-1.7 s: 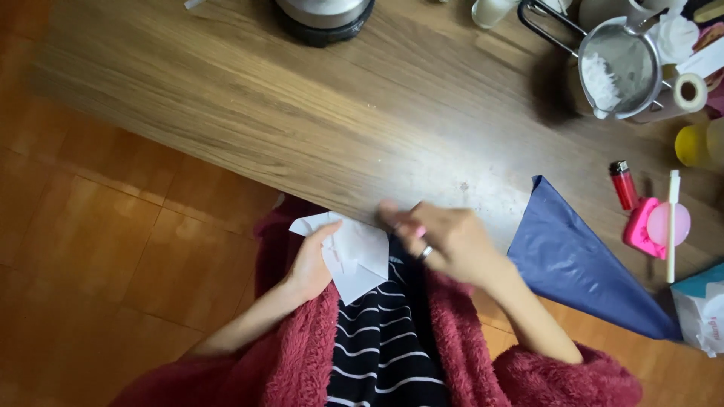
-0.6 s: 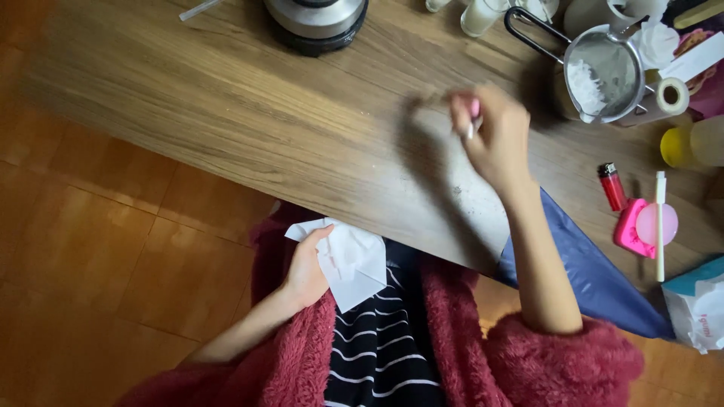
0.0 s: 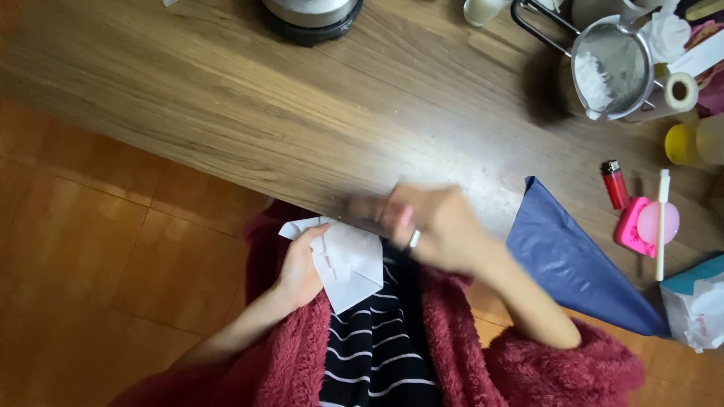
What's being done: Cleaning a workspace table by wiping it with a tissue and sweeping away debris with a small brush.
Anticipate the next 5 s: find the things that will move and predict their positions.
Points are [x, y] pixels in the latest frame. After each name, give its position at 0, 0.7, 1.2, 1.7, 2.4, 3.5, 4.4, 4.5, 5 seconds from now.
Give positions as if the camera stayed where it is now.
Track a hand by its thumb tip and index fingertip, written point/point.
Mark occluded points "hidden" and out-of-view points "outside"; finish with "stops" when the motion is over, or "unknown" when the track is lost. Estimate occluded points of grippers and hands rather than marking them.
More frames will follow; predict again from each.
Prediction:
small pink-handled brush: [382, 210] [364, 235] [432, 108] [445, 162] [411, 207] [503, 149] [348, 223] [358, 255] [384, 218]
left hand: [333, 218]/[342, 222] [334, 216]/[346, 221] [333, 217]/[341, 222] [334, 216]/[343, 221] [334, 217]/[345, 221] [337, 215]/[343, 219] [286, 205]/[336, 217] [279, 210]/[327, 228] [274, 196]/[326, 218]
right hand: [390, 208]/[386, 215] [372, 246]/[375, 246] [435, 112]/[429, 110] [454, 169]/[455, 173] [432, 218]/[428, 220] [506, 148]/[504, 152] [348, 238]/[359, 235] [361, 263]/[369, 261] [384, 227]/[391, 231]

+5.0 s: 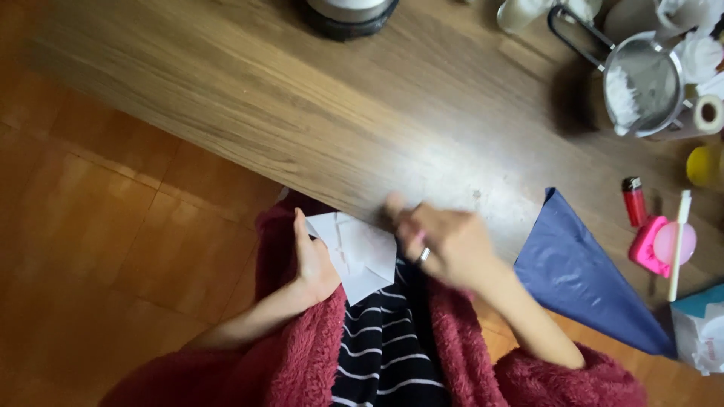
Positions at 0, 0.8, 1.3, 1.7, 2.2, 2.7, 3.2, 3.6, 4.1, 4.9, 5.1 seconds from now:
white tissue: [359, 254] [360, 258] [359, 271] [384, 241] [373, 222] [369, 276] [365, 263] stops
small pink-handled brush: [406, 220] [389, 238] [429, 254] [432, 233] [516, 242] [550, 212] [490, 197] [416, 239] [427, 204] [464, 189] [425, 245]
left hand: [297, 190]/[342, 216] [314, 194]/[362, 209] [307, 209]/[360, 221] [309, 187]/[387, 186] [302, 188]/[377, 190] [322, 214]/[375, 228] [329, 196]/[349, 220] [333, 196]/[347, 218] [332, 208]/[350, 219] [328, 209]/[351, 219] [341, 212]/[362, 220]
right hand: [407, 230]/[412, 234] [396, 230]/[392, 236] [466, 247]/[446, 249] [465, 261]/[463, 246] [546, 272]/[538, 261] [566, 211]/[558, 213] [492, 199]/[487, 202] [419, 245]/[421, 251] [424, 211]/[434, 221] [460, 216]/[465, 224] [428, 253]/[439, 265]

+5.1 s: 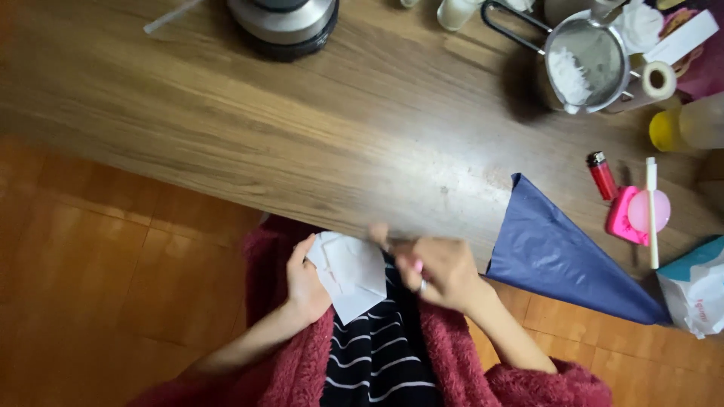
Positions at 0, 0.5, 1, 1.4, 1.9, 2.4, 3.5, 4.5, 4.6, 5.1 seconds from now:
white tissue: [351, 274] [348, 275] [352, 275] [355, 278] [349, 277] [352, 281] [177, 35] outside outside [343, 154]
small pink-handled brush: [397, 249] [387, 198] [509, 212] [398, 260] [384, 146] [407, 273] [369, 191] [396, 167] [404, 149] [419, 152]
white bowl: hidden hidden hidden outside outside outside outside outside outside [348, 118]
left hand: [316, 225]/[340, 229] [317, 226]/[337, 229] [330, 230]/[343, 234] [343, 234]/[353, 238] [331, 231]/[341, 234] [338, 245]/[349, 246] [153, 16]/outside outside outside [326, 180]/[348, 121]
right hand: [400, 256]/[413, 266] [397, 213]/[396, 215] [514, 210]/[511, 221] [392, 267]/[401, 268] [387, 156]/[387, 150] [412, 287]/[403, 282] [364, 178]/[355, 175] [405, 163]/[394, 161] [423, 151]/[411, 143] [459, 157]/[446, 161]

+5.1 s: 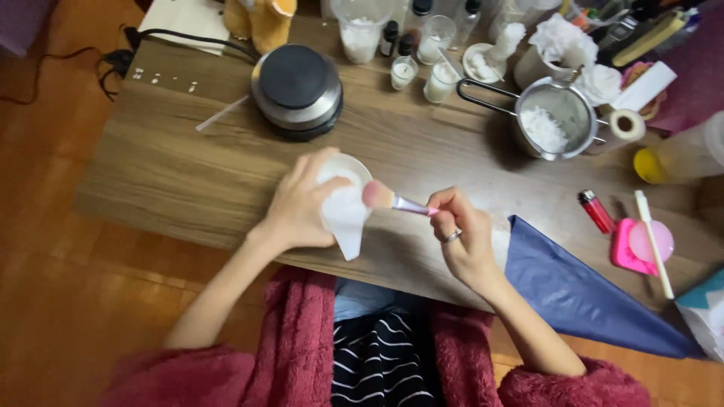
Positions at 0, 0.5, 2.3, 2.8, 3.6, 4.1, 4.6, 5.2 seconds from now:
white tissue: [344, 211] [361, 226] [177, 172] stops
small pink-handled brush: [407, 205] [410, 219] [646, 296] [634, 340] [496, 233] [679, 313] [546, 296] [521, 294]
white bowl: [342, 184] [361, 200] [162, 162] stops
dark blue cloth: [571, 294] [571, 294] [563, 290] [509, 267] [395, 237] [485, 246] [426, 246] [414, 224]
left hand: [334, 233]/[349, 184] [346, 245]/[363, 198] unknown
right hand: [439, 207]/[432, 210] [428, 234]/[422, 224] [629, 283]/[629, 278] [595, 309]/[602, 313] [461, 245]/[452, 220] [645, 304]/[602, 267] [500, 306]/[484, 285] [484, 275]/[486, 281]

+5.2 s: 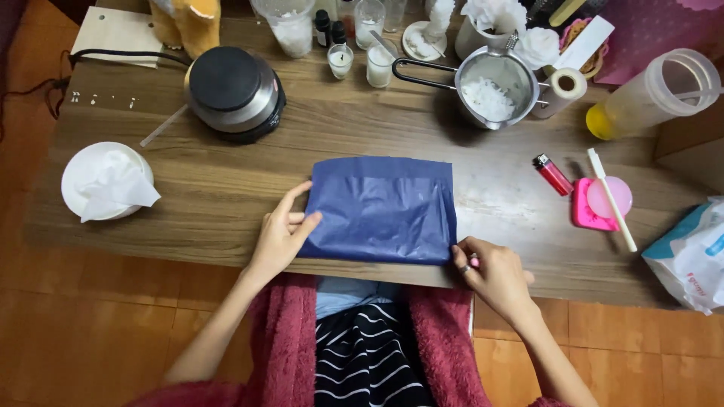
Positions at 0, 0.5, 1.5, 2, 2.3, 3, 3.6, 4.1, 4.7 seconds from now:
small pink-handled brush: [493, 267] [499, 257] [463, 254] [482, 261] [438, 271] [431, 228] [427, 228] [513, 133] [501, 121]
dark blue cloth: [380, 211] [380, 207] [376, 206] [367, 237] [350, 278] [350, 236] [333, 227] [346, 195] [345, 198]
steel melting pot with black handle: [496, 88] [496, 88] [496, 88] [496, 88] [496, 88] [496, 88] [496, 88] [496, 83] [420, 44]
left hand: [315, 216]/[311, 187] [312, 209]/[308, 177] [383, 272]/[383, 248] [343, 274]/[350, 272] [317, 291]/[308, 294] [301, 259]/[283, 241] [345, 274]/[323, 212] [346, 248]/[347, 195] [266, 218]/[250, 189]
right hand: [455, 253]/[459, 258] [458, 236]/[463, 240] [416, 268]/[417, 266] [417, 309]/[408, 258] [398, 300]/[397, 291] [384, 234]/[406, 236] [367, 235]/[375, 219] [462, 120]/[472, 114] [420, 109]/[422, 115]

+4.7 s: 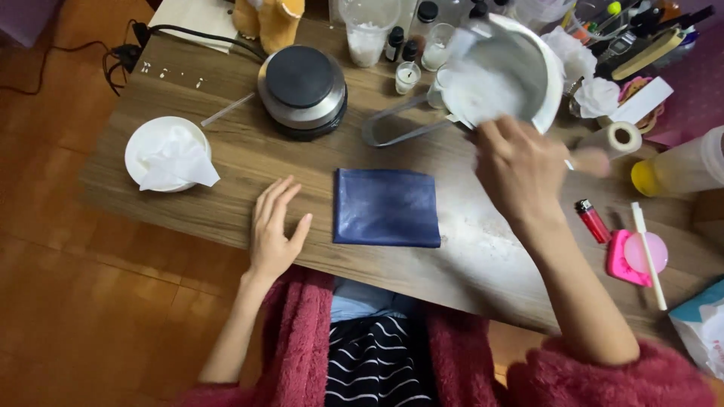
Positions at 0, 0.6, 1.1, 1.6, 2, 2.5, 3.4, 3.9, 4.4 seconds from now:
small pink-handled brush: [566, 163] [381, 85] [457, 141] [517, 197] [524, 209] [467, 238] [492, 162] outside hidden
dark blue cloth: [386, 208] [386, 208] [386, 208] [386, 208] [386, 208] [386, 208] [403, 209] stops
steel melting pot with black handle: [501, 77] [294, 49] stops
clear stirring stick: [227, 109] [227, 109] [227, 109] [225, 92] [209, 38] [277, 55] stops
white pen: [649, 256] [649, 256] [649, 256] [649, 256] [649, 256] [649, 256] [649, 256] [649, 256] [663, 293]
left hand: [310, 215]/[301, 184] [318, 216]/[309, 194] [207, 117]/[203, 131] [209, 101]/[213, 100] [198, 28]/[196, 18] [391, 165]/[381, 158] [405, 216]/[406, 160] [318, 193]/[313, 171] [338, 193]/[338, 179]
right hand: [483, 137]/[486, 143] [322, 94]/[320, 94] [376, 136]/[376, 126] [448, 193]/[445, 190] [449, 199]/[452, 197] [415, 286]/[407, 289] [483, 171]/[482, 163] outside [642, 217]/[645, 221]

